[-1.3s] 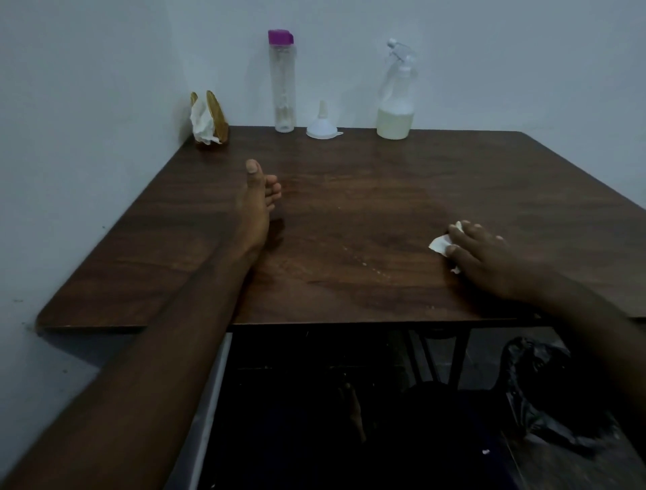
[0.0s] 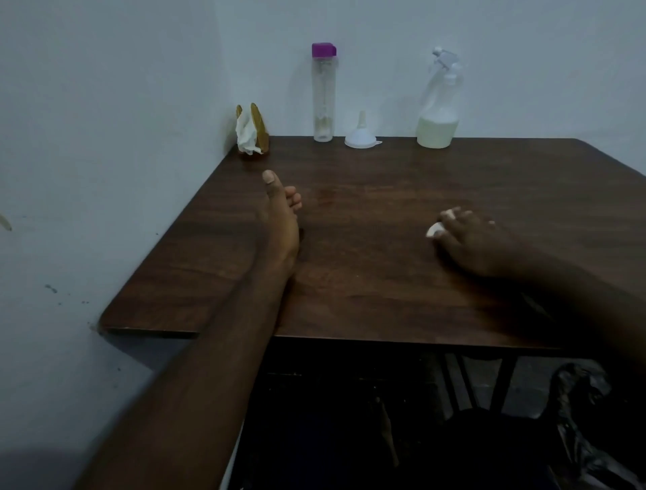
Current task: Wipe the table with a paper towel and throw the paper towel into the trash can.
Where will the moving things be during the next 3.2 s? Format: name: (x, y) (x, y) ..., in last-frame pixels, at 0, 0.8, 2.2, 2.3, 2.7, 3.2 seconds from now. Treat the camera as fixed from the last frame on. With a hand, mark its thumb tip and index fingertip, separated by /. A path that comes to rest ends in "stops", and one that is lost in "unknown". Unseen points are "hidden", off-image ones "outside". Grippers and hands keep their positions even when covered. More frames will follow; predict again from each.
white paper towel: (439, 228) (376, 255) outside outside outside outside
left hand: (263, 173)/(301, 188) (276, 176)/(307, 191) outside outside outside outside/(640, 445)
right hand: (435, 231)/(440, 216) (380, 262)/(367, 239) outside outside outside outside

